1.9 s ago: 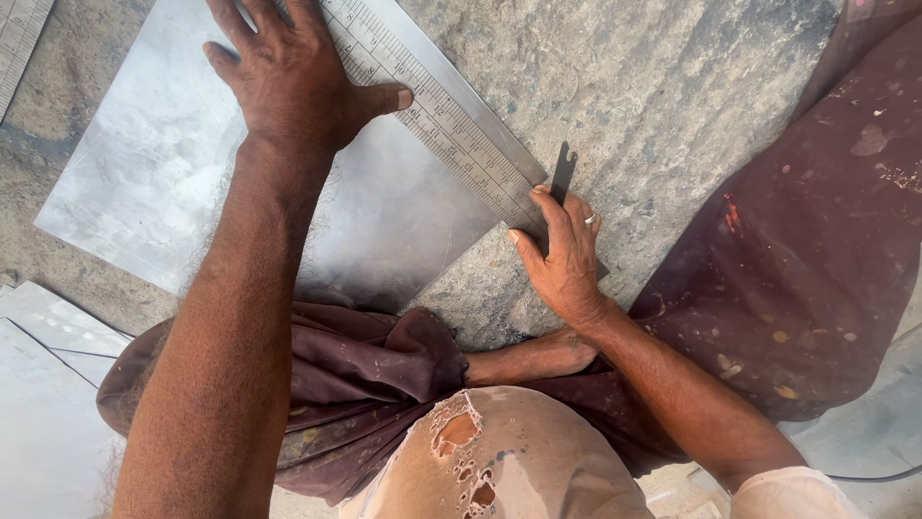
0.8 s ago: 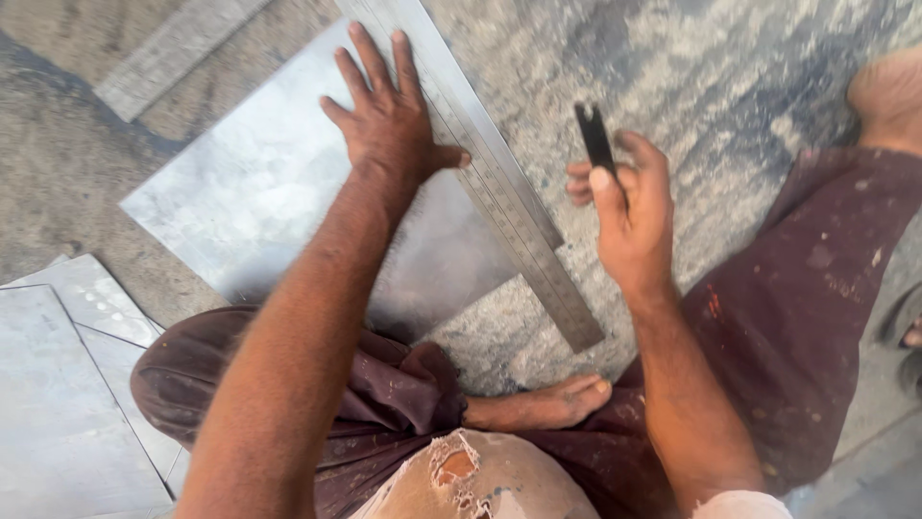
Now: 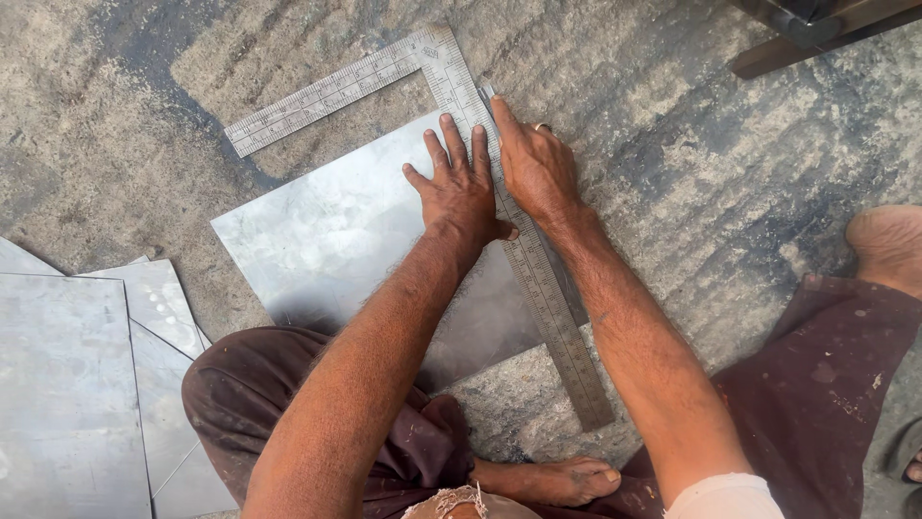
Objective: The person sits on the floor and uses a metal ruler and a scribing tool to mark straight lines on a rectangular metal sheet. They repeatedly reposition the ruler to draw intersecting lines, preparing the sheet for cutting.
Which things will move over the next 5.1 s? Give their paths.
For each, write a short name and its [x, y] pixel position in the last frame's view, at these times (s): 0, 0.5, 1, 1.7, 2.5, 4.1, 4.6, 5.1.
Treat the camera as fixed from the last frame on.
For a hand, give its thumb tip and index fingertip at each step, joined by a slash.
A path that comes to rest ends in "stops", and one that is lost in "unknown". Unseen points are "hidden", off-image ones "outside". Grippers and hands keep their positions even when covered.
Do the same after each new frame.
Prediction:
L-shaped steel ruler: [507, 223] [505, 223] [509, 211] [495, 219] [494, 219] [484, 236] [491, 242] [484, 228]
black notched scribing blade: [493, 98] [493, 100] [587, 336] [495, 142] [573, 319] [576, 345] stops
left hand: [517, 238]/[477, 130] [515, 240]/[476, 132] [515, 241]/[473, 130] [504, 242]/[460, 133] [502, 241]/[461, 131] [478, 189]/[441, 156] unknown
right hand: [506, 141]/[504, 97] [500, 143]/[499, 99] [598, 375]/[595, 337] [509, 175]/[512, 136] [588, 353]/[577, 313] [526, 382]/[556, 348] stops

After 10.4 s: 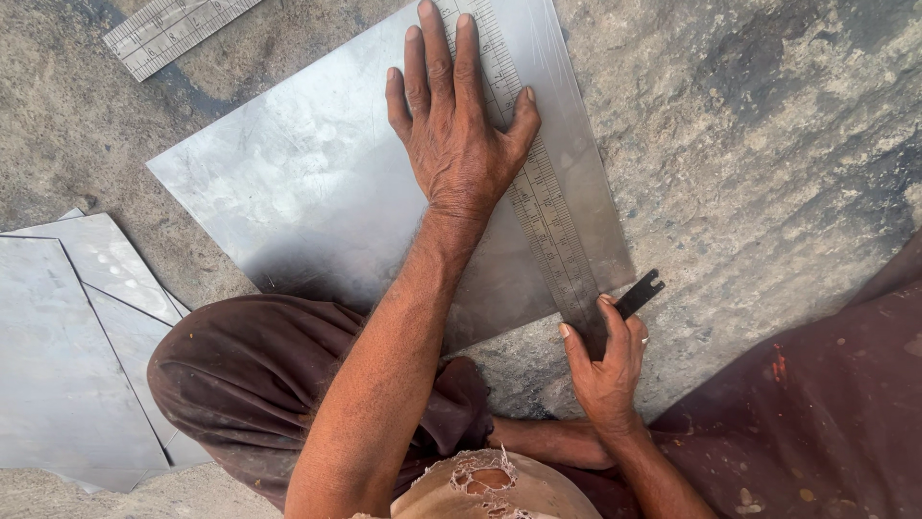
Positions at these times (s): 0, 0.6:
L-shaped steel ruler: [521, 133] [520, 167]
left hand: [522, 97]/[461, 22] [516, 102]/[466, 53]

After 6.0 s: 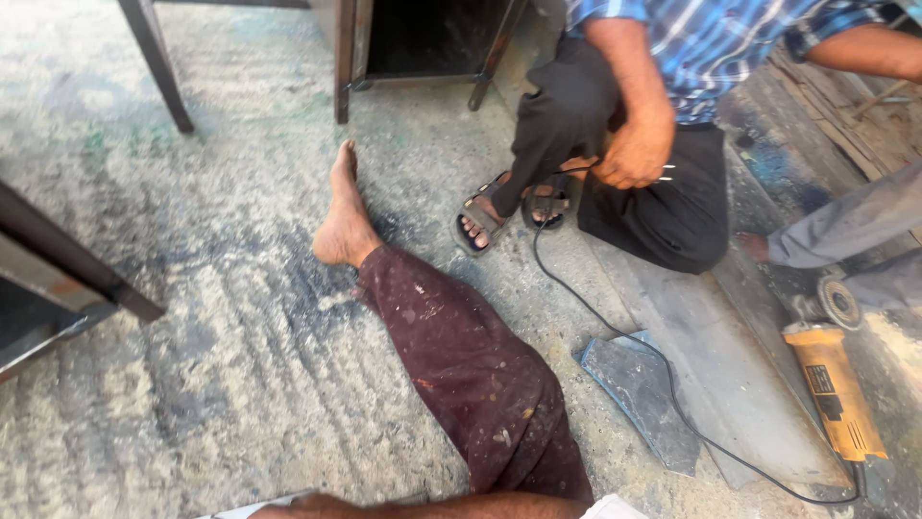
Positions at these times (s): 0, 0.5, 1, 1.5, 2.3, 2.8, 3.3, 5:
black notched scribing blade: hidden hidden hidden outside outside outside [269, 507] [389, 514]
right hand: [284, 425]/[270, 382] [337, 234]/[372, 146] [273, 484]/[230, 430] outside/[79, 518] outside outside [313, 500]/[263, 503] outside

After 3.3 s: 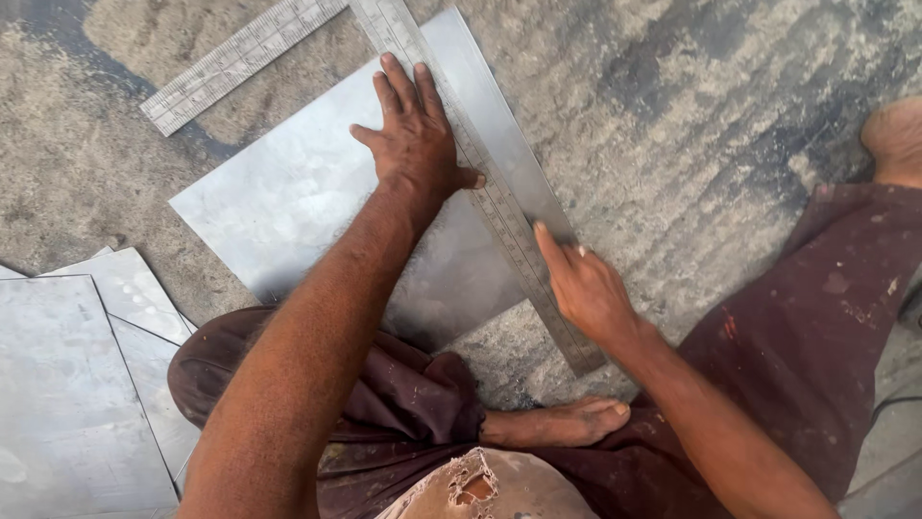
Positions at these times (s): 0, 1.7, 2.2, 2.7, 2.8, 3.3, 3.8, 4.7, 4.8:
L-shaped steel ruler: [473, 166] [452, 220] [480, 248] [472, 273] [461, 268] [432, 251] [419, 235] [388, 216] [380, 217]
black notched scribing blade: [540, 228] [558, 335] [577, 309] [573, 312] [569, 312] [553, 309] [538, 307] [518, 315] [504, 315]
rectangular metal sheet: [377, 199] [389, 232] [410, 225] [489, 176] stops
left hand: [484, 186]/[417, 68] [333, 256]/[252, 271] [334, 263]/[284, 255] [423, 335]/[411, 317] [423, 343]/[432, 324] [437, 323]/[430, 305] [395, 290]/[385, 278] [304, 157]/[268, 131] [362, 170]/[310, 142]
right hand: [558, 265]/[546, 222] [507, 383]/[535, 359] [532, 361]/[558, 333] [529, 357]/[556, 334] [519, 356]/[547, 331] [506, 354]/[535, 330] [505, 352]/[530, 329] [484, 368]/[508, 328] [480, 365]/[495, 326]

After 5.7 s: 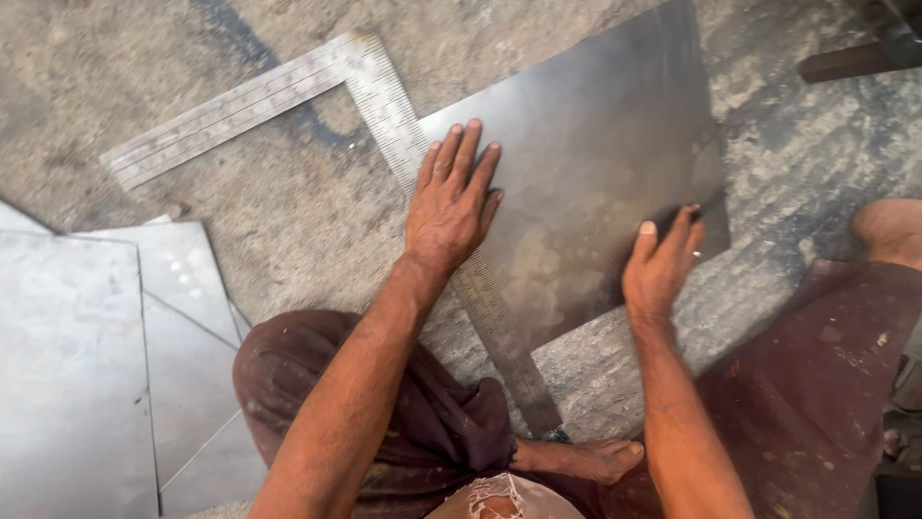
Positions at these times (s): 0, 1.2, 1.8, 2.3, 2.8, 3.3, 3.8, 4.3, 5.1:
L-shaped steel ruler: [454, 245] [472, 198] [454, 243] [451, 230] [444, 231] [449, 250] stops
black notched scribing blade: [689, 216] [574, 330] [577, 330] [582, 325] [575, 325] [568, 323] [561, 318] [554, 315] [562, 321]
rectangular metal sheet: [583, 166] [557, 236] stops
left hand: [500, 192]/[493, 145] [352, 86]/[333, 48] [337, 172]/[319, 136] [332, 166]/[313, 127] [302, 176]/[300, 147] [275, 189]/[277, 173] [344, 226]/[346, 184] [422, 233]/[368, 196] [442, 227]/[385, 201]
right hand: [648, 228]/[688, 209] [535, 377]/[565, 339] [545, 370]/[567, 338] [546, 361]/[567, 331] [542, 357]/[562, 330] [533, 360]/[556, 333] stops

